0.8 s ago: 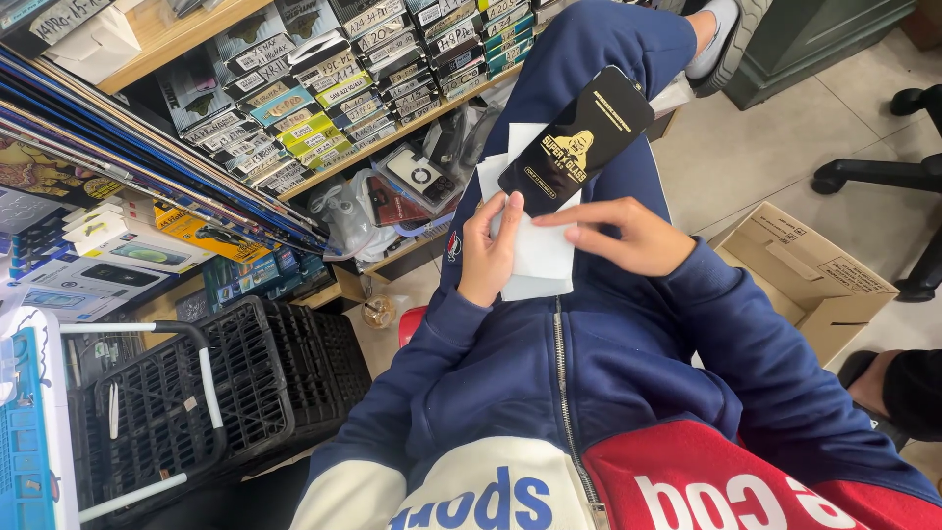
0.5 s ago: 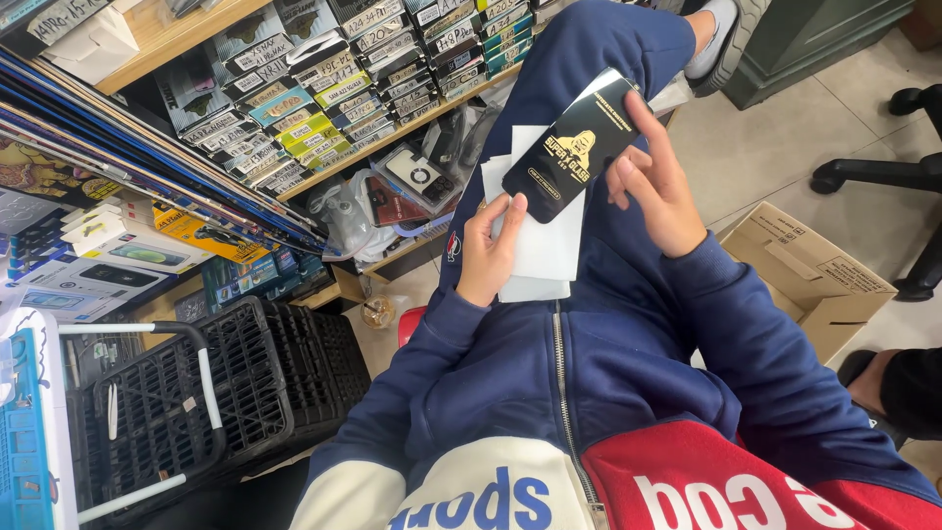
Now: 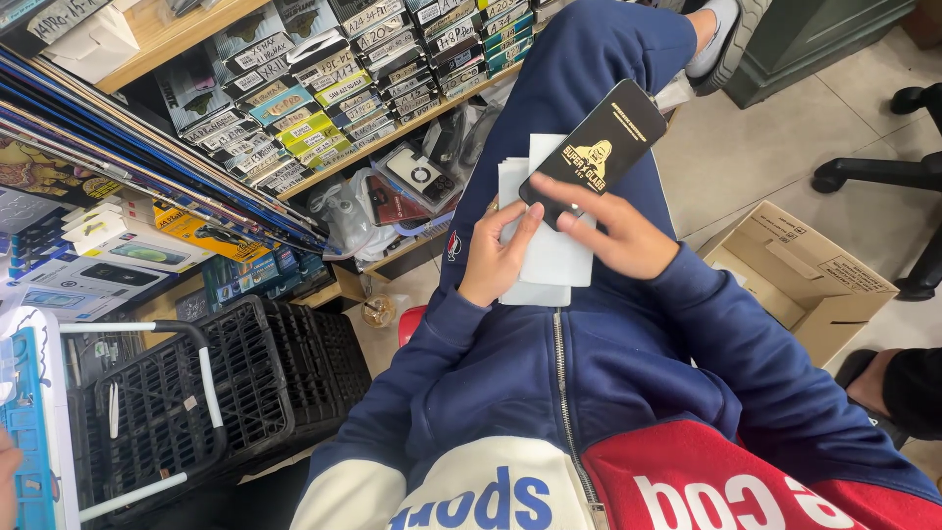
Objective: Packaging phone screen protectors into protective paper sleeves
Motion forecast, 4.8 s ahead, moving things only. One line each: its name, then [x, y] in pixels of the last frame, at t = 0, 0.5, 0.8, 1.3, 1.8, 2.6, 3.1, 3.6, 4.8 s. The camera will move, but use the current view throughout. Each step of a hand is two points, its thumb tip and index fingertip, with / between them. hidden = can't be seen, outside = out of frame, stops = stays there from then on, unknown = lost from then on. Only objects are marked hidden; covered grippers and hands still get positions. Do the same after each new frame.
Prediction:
black screen protector with gold print: [592, 153] [592, 157] [596, 158] [584, 155] [579, 144] [573, 138] [583, 147] stops
left hand: [536, 215]/[544, 221] [534, 216]/[544, 221] [536, 212]/[543, 224] [531, 204]/[509, 238] [522, 209]/[533, 213] [513, 204]/[525, 201] [526, 209]/[538, 213] stops
right hand: [560, 218]/[534, 181] [618, 157]/[635, 97] [550, 231]/[520, 190] [607, 161]/[646, 91] [617, 164]/[626, 107] [568, 223]/[540, 213] [566, 216]/[545, 170] [626, 152]/[653, 89] [589, 187]/[585, 134]

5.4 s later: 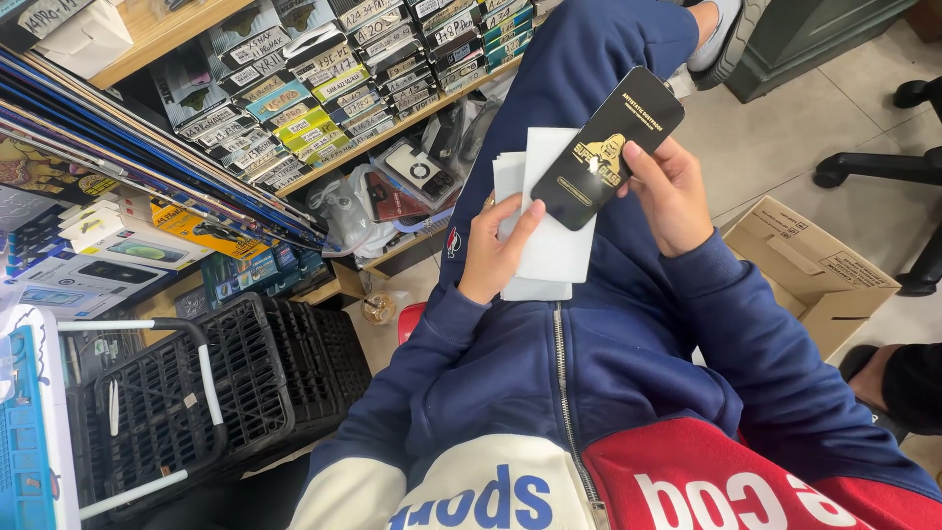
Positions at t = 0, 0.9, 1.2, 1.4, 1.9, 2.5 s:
black screen protector with gold print: [608, 147] [696, 86] [667, 93] [644, 119] [618, 140] hidden
left hand: [542, 208]/[547, 205] [551, 215]/[538, 234] [549, 213]/[538, 236] [547, 210]/[545, 230] [553, 210]/[552, 212] [544, 207]/[549, 216]
right hand: [628, 146]/[617, 146] [713, 96]/[716, 63] [680, 109]/[675, 92] [658, 119]/[649, 100] [621, 140]/[685, 60] [593, 205]/[598, 180]

